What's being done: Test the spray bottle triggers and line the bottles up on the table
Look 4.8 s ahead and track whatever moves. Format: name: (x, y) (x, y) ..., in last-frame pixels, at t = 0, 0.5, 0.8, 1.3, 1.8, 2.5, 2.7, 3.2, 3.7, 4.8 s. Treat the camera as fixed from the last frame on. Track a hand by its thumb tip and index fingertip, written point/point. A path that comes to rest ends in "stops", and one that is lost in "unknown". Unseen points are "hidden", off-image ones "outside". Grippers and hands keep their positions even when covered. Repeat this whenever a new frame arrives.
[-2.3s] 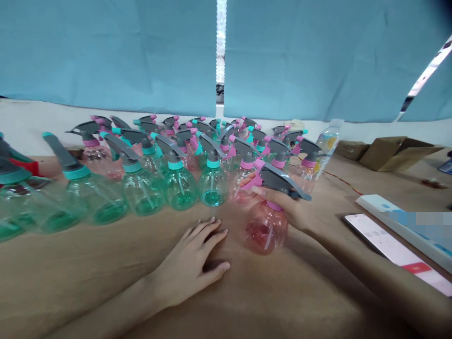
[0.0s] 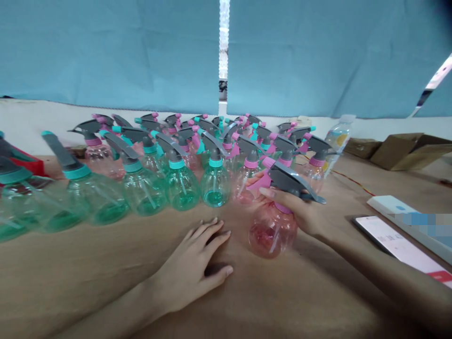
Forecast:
pink spray bottle: (275, 221) (274, 222) (276, 223) (279, 226) (280, 225) (278, 225) (274, 229) (273, 229) (275, 229) (277, 231)
right hand: (264, 189)/(278, 198) (263, 192)/(280, 198) (267, 196)/(269, 198) (271, 198)/(272, 198) (265, 197)/(277, 203) (260, 205)/(257, 205) (257, 214)/(251, 215) (257, 212)/(256, 215) (259, 214)/(262, 216) (265, 215)/(261, 221)

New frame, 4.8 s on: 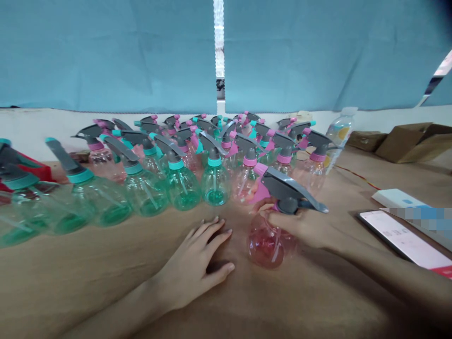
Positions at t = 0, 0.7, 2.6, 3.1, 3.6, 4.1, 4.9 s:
pink spray bottle: (276, 228) (274, 228) hidden (278, 232) (283, 230) (329, 238) (355, 168)
right hand: (264, 213)/(260, 219) (259, 207)/(272, 217) unknown

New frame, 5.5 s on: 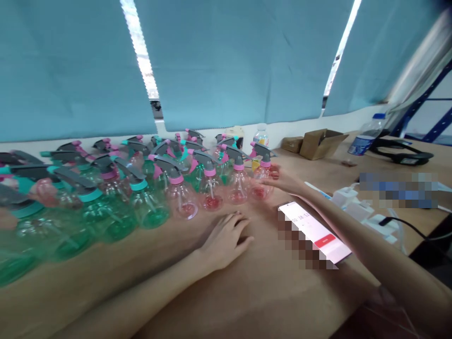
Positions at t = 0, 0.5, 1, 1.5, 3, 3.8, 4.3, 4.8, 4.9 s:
pink spray bottle: (263, 176) (253, 184) (248, 188) stops
green spray bottle: (106, 213) (106, 213) (106, 213) (109, 223) (60, 329) (64, 318) (70, 314) (76, 310) (76, 310)
left hand: (252, 240)/(250, 222) (168, 256)/(176, 248) (85, 245)/(75, 228) (114, 225)/(96, 224) (76, 280)/(108, 237) (85, 270)/(109, 256) unknown
right hand: (259, 181)/(261, 168) (242, 206)/(249, 196) (122, 276)/(130, 272) (115, 295)/(127, 289) (160, 317)/(160, 261) (164, 309)/(164, 259) unknown

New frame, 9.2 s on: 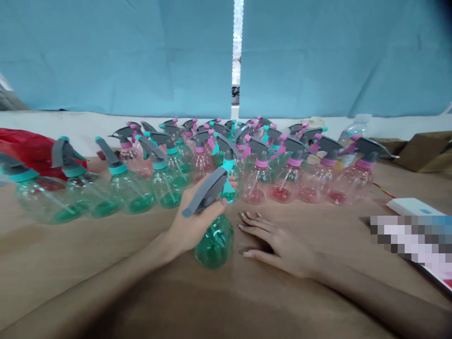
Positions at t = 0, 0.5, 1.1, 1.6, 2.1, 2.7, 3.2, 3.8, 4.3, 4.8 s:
left hand: (225, 198)/(231, 193) (225, 198)/(231, 193) (225, 202)/(234, 182) (219, 205)/(224, 203) (225, 207)/(239, 178) (226, 212)/(239, 177) (227, 215)/(237, 183) (226, 214)/(238, 181) (224, 211)/(236, 203) (231, 208)/(236, 198)

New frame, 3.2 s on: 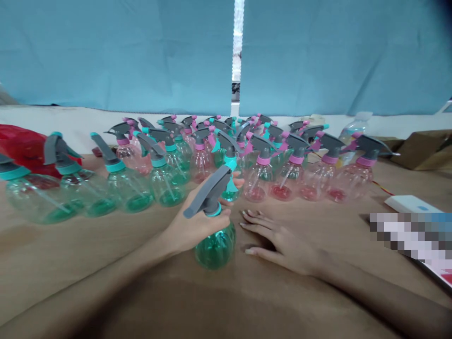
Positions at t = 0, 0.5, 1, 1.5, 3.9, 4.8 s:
left hand: (231, 213)/(240, 180) (230, 212)/(241, 179) (228, 208)/(240, 200) (234, 205)/(239, 196) unknown

